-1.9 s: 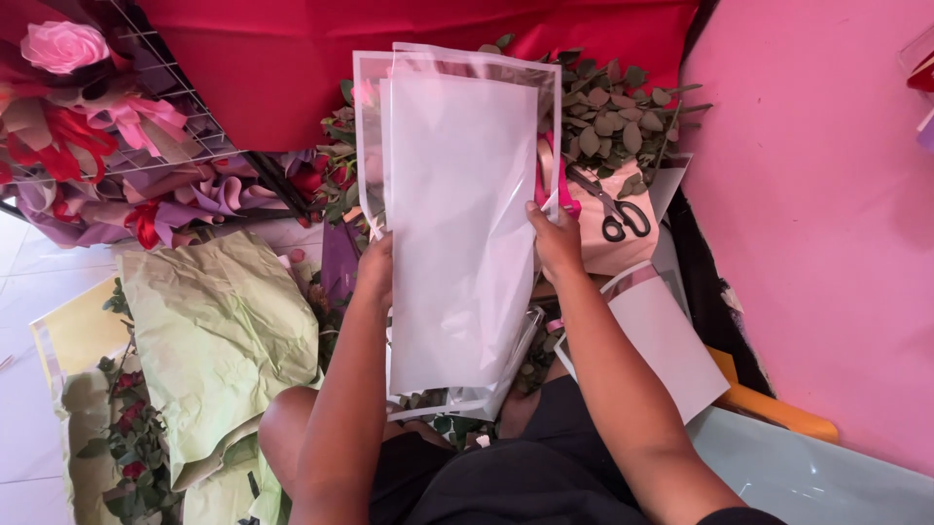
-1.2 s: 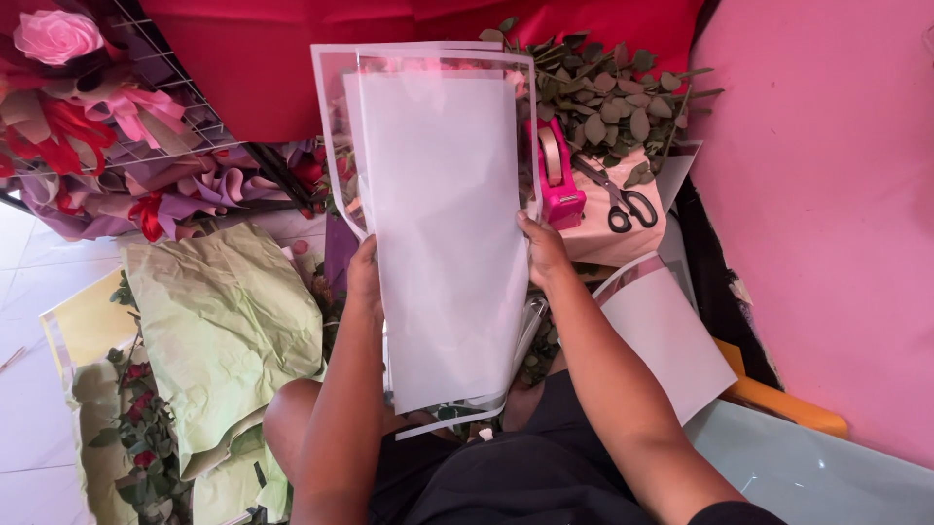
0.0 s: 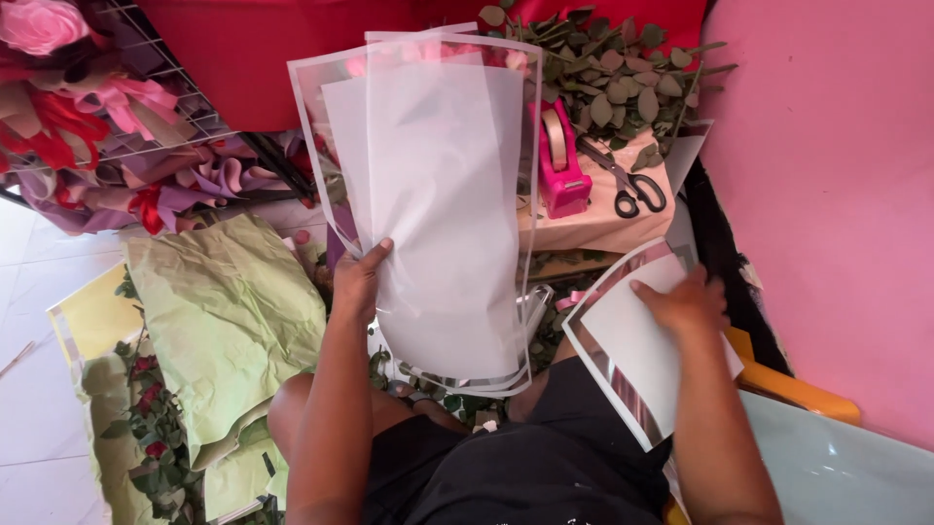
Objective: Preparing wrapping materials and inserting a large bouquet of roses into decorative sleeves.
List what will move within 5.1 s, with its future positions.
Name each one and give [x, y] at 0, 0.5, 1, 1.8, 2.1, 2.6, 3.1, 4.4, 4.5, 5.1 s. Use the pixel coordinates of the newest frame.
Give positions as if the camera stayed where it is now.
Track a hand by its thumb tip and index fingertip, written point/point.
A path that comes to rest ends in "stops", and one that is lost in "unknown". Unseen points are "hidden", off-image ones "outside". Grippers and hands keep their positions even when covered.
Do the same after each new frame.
translucent white wrapping sheets: [435, 216] [430, 225] [426, 221] [429, 218] [427, 230] [438, 230] [455, 196] [443, 196] stops
folded white sheet with clear border: [639, 343] [641, 348] [758, 410] [783, 400] stops
left hand: [390, 240]/[378, 239] [380, 252]/[369, 247] [374, 252]/[373, 246] [378, 228]/[380, 222] [375, 224]/[378, 212] [376, 220]/[383, 210] [381, 211]/[365, 202] [386, 236]/[376, 220] [386, 231]/[377, 218] [380, 218]/[372, 208]
right hand: [626, 284]/[687, 273] [684, 337]/[683, 371] [887, 417]/[895, 385] [513, 220]/[504, 234] [523, 201]/[519, 200] [508, 228]/[507, 240] [537, 184]/[537, 181] [527, 189]/[525, 187] stops

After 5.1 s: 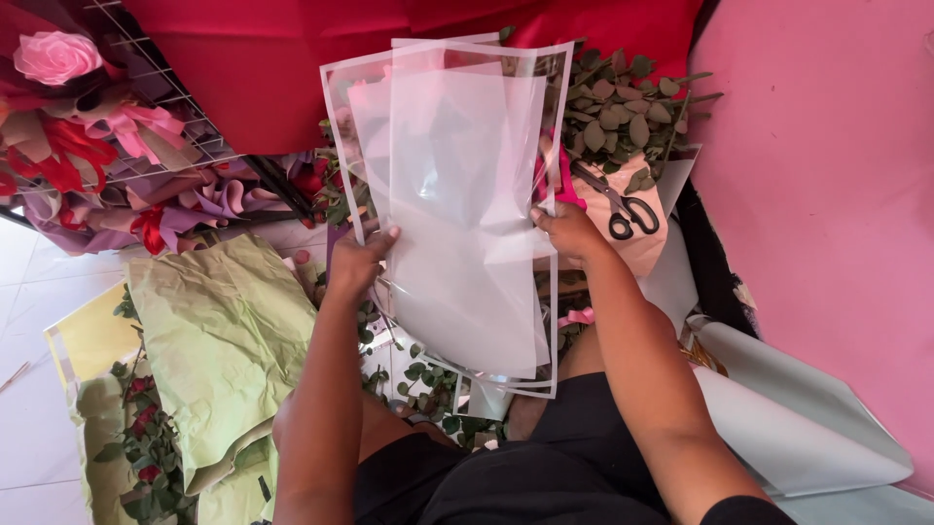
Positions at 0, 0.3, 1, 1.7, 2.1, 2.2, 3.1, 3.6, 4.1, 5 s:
translucent white wrapping sheets: [458, 216] [456, 211] [456, 211] [450, 201] [449, 206] [447, 206] [449, 203] [443, 207] [441, 206] [248, 199]
left hand: [391, 231]/[384, 221] [393, 233]/[387, 221] [402, 229]/[387, 211] [393, 219]/[379, 206] [385, 215]/[377, 208] [382, 214]/[376, 208] [394, 223]/[388, 221] [386, 227]/[378, 230] [390, 236]/[379, 238] [183, 242]/[176, 251]
right hand: [533, 211]/[531, 210] [529, 199]/[526, 200] [525, 202]/[523, 206] [528, 188]/[531, 190] [522, 196]/[524, 199] [522, 201]/[525, 204] [532, 194]/[535, 201] [527, 195]/[531, 202] [525, 196]/[529, 204] [484, 223]/[497, 226]

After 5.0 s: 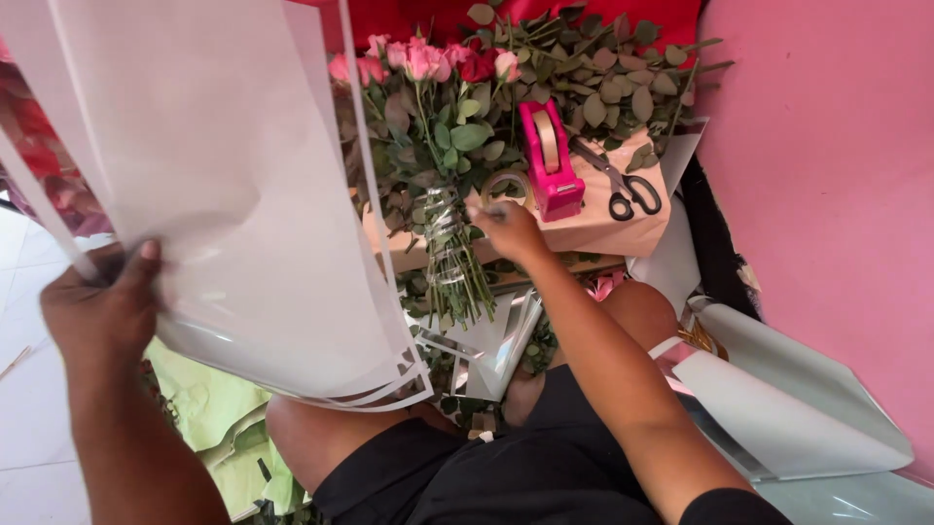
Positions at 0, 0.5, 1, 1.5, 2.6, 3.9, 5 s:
translucent white wrapping sheets: [219, 197] [248, 192] [404, 198] [414, 287] [397, 110] [394, 100] [406, 96]
bouquet of pink and red roses: [438, 160] [444, 157] [628, 117] [449, 180] [421, 207] [427, 197] [435, 198]
left hand: [150, 247]/[144, 256] [166, 237]/[160, 244] [344, 234]/[341, 239] [366, 237]/[367, 240] [374, 242]/[377, 243] [437, 274]/[449, 292] [467, 265]/[461, 258]
right hand: [473, 212]/[487, 215] [445, 220]/[456, 213] [601, 214]/[615, 179] [456, 309]/[481, 254] [434, 295]/[465, 262] [441, 297]/[464, 253] [456, 300]/[464, 260]

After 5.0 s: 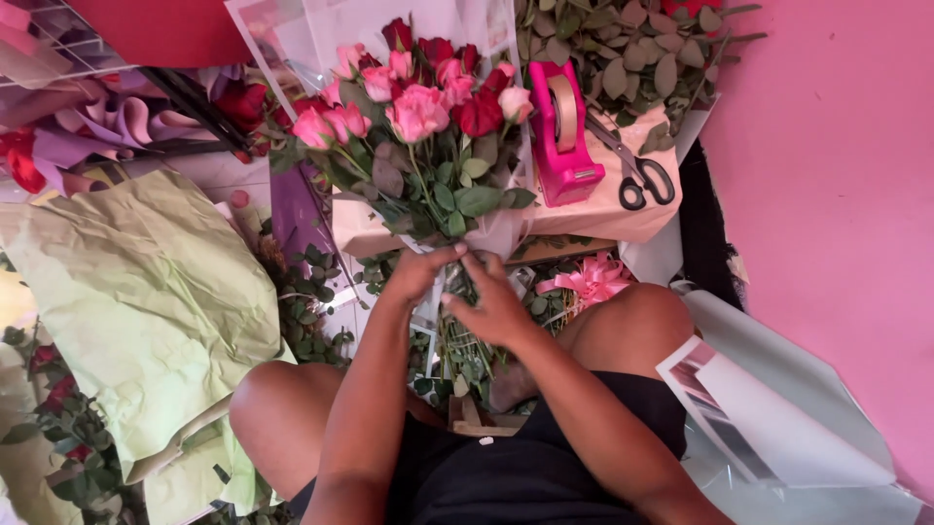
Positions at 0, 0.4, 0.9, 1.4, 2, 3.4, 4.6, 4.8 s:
translucent white wrapping sheets: [401, 36] [392, 43] [397, 37] [389, 37] [401, 31] [397, 14] [381, 41] [387, 42]
bouquet of pink and red roses: [430, 172] [425, 183] [423, 184] [419, 183] [429, 181] [436, 213] [419, 193] [421, 196]
left hand: [463, 252]/[456, 240] [462, 259]/[456, 243] [457, 260]/[452, 247] [455, 264]/[454, 253] [461, 264]/[461, 255] [462, 306]/[470, 290] [467, 263]/[450, 243] [470, 272]/[457, 242]
right hand: [450, 294]/[460, 247] [487, 276]/[494, 264] [471, 273]/[476, 273] [467, 291]/[477, 269] [470, 274]/[478, 261] [488, 297]/[489, 300] [468, 255]/[469, 263] [464, 262]/[464, 266]

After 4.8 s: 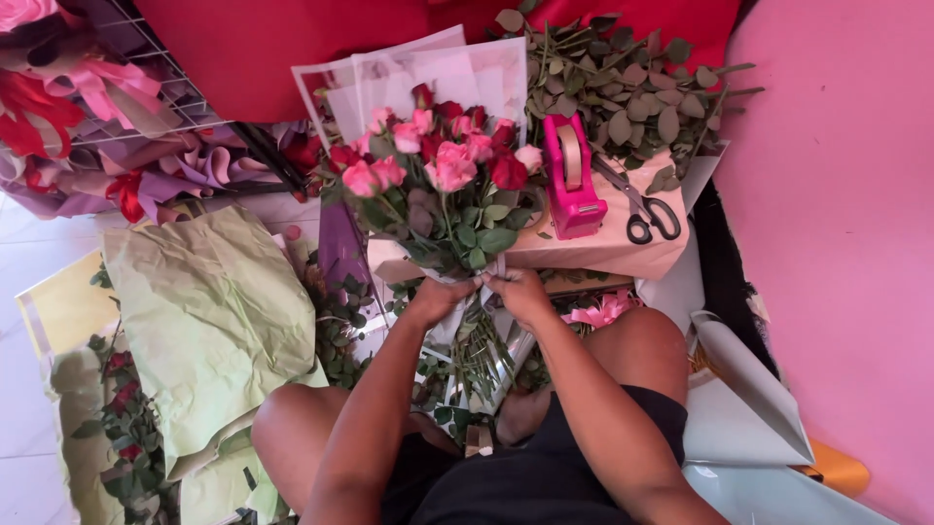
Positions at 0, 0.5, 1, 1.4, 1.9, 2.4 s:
translucent white wrapping sheets: [420, 85] [431, 54] [469, 17] outside outside hidden
bouquet of pink and red roses: [445, 216] [463, 224] [495, 249] [501, 236] [527, 158] [534, 152]
left hand: [488, 283]/[477, 258] [494, 322]/[486, 286] [523, 357]/[514, 354] [533, 353]/[529, 333] [552, 293]/[539, 279] [553, 271]/[555, 258]
right hand: [484, 277]/[484, 283] [512, 325]/[507, 331] [592, 234]/[567, 233] [553, 262]/[538, 259] [546, 294]/[540, 278] [612, 314]/[603, 260]

